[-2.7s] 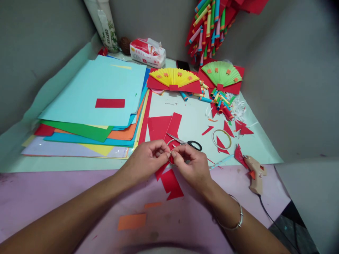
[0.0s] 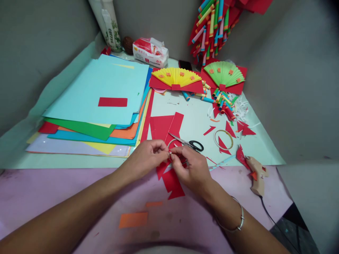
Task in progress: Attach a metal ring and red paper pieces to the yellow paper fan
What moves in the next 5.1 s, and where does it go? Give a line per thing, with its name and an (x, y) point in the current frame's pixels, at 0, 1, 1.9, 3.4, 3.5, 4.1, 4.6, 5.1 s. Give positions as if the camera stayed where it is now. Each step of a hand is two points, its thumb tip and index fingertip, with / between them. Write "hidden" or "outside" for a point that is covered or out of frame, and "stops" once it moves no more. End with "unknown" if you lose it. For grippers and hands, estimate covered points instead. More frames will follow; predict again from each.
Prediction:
left hand: (168, 154)/(167, 159) (171, 153)/(169, 158) (170, 153)/(167, 158) (168, 154)/(167, 157) (170, 151)/(167, 156) (168, 153)/(167, 155) (174, 157)/(168, 155) (175, 152)/(170, 156)
right hand: (174, 157)/(170, 155) (173, 155)/(172, 154) (174, 154)/(169, 152) (173, 152)/(171, 153) (173, 151)/(171, 153) (174, 149)/(168, 152) stops

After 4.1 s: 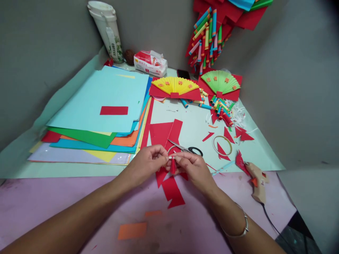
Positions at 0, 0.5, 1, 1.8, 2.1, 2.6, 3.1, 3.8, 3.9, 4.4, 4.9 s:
small red paper tassel: (173, 166) (173, 166) (172, 166) (173, 167) (175, 172) (173, 161) (172, 157) (173, 160) (172, 161) (178, 162) (172, 169)
left hand: (168, 160)/(167, 162) (174, 165)/(168, 162) (175, 160)/(170, 163) (177, 161)/(172, 164) (178, 165)/(174, 167) (173, 158)/(168, 160) (170, 156)/(168, 158) (171, 157)/(167, 162) (172, 158)/(167, 162) (172, 156)/(169, 162) (170, 155)/(170, 159)
right hand: (174, 157)/(168, 159) (174, 157)/(173, 159) (175, 156)/(173, 160) (176, 160)/(175, 159) (178, 163)/(177, 161) (166, 169)/(175, 158) (172, 159)/(174, 156) (173, 160)/(173, 158) (174, 159)/(173, 159) (180, 160)/(177, 166) (172, 173)/(174, 179)

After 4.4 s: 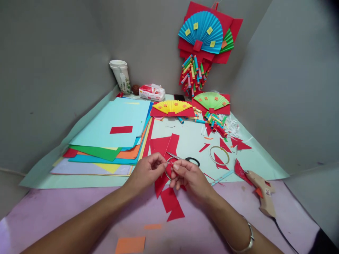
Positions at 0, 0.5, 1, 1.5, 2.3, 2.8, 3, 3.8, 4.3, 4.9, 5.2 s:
small red paper tassel: (173, 168) (168, 175) (174, 170) (175, 169) (174, 171) (172, 169) (172, 168) (172, 162) (170, 162) (168, 159) (167, 155)
small white tape backing: (167, 163) (167, 163) (157, 150) (149, 140) stops
left hand: (168, 163)/(166, 169) (166, 161)/(166, 166) (162, 159)/(161, 152) (172, 168)/(171, 167) (172, 168)/(170, 165) (169, 166)/(169, 162) (169, 167)/(169, 161) (173, 166)/(174, 160) (172, 163)/(171, 162) (169, 161)/(169, 161) (170, 159)/(168, 160)
right hand: (174, 165)/(173, 172) (167, 177)/(171, 184) (171, 171)/(170, 169) (175, 169)/(173, 169) (174, 171)/(171, 172) (172, 172)/(172, 167) (173, 170)/(173, 167) (177, 161)/(176, 162) (171, 166)/(170, 165) (172, 159)/(168, 166) (170, 158)/(166, 166)

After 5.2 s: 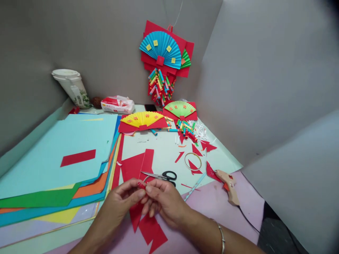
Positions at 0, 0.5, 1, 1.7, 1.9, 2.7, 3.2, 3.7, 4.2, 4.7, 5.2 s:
small red paper tassel: (142, 184) (133, 182) (133, 182) (138, 187) (141, 188) (144, 189) (145, 190) (145, 190) (145, 193) (143, 195) (145, 193)
thin orange paper strip: (182, 146) (181, 147) (164, 159) (148, 191) (145, 188) (145, 188) (146, 188) (145, 189) (144, 191) (143, 195) (144, 190)
left hand: (146, 187)/(144, 188) (134, 184)/(134, 184) (132, 184)/(134, 185) (138, 183)/(140, 189) (140, 184)/(141, 191) (142, 187)/(143, 199) (143, 187)/(144, 197) (143, 189)/(143, 197) (142, 191)/(141, 199) (142, 192)/(139, 200) (142, 189)/(142, 188)
right hand: (146, 187)/(143, 196) (185, 148)/(183, 147) (167, 159)/(167, 160) (151, 190)/(151, 194) (149, 190)/(149, 194) (149, 190)/(149, 194) (148, 190)/(149, 193) (149, 191)/(149, 193) (148, 192)/(147, 193) (148, 193)/(143, 193) (149, 192)/(146, 193)

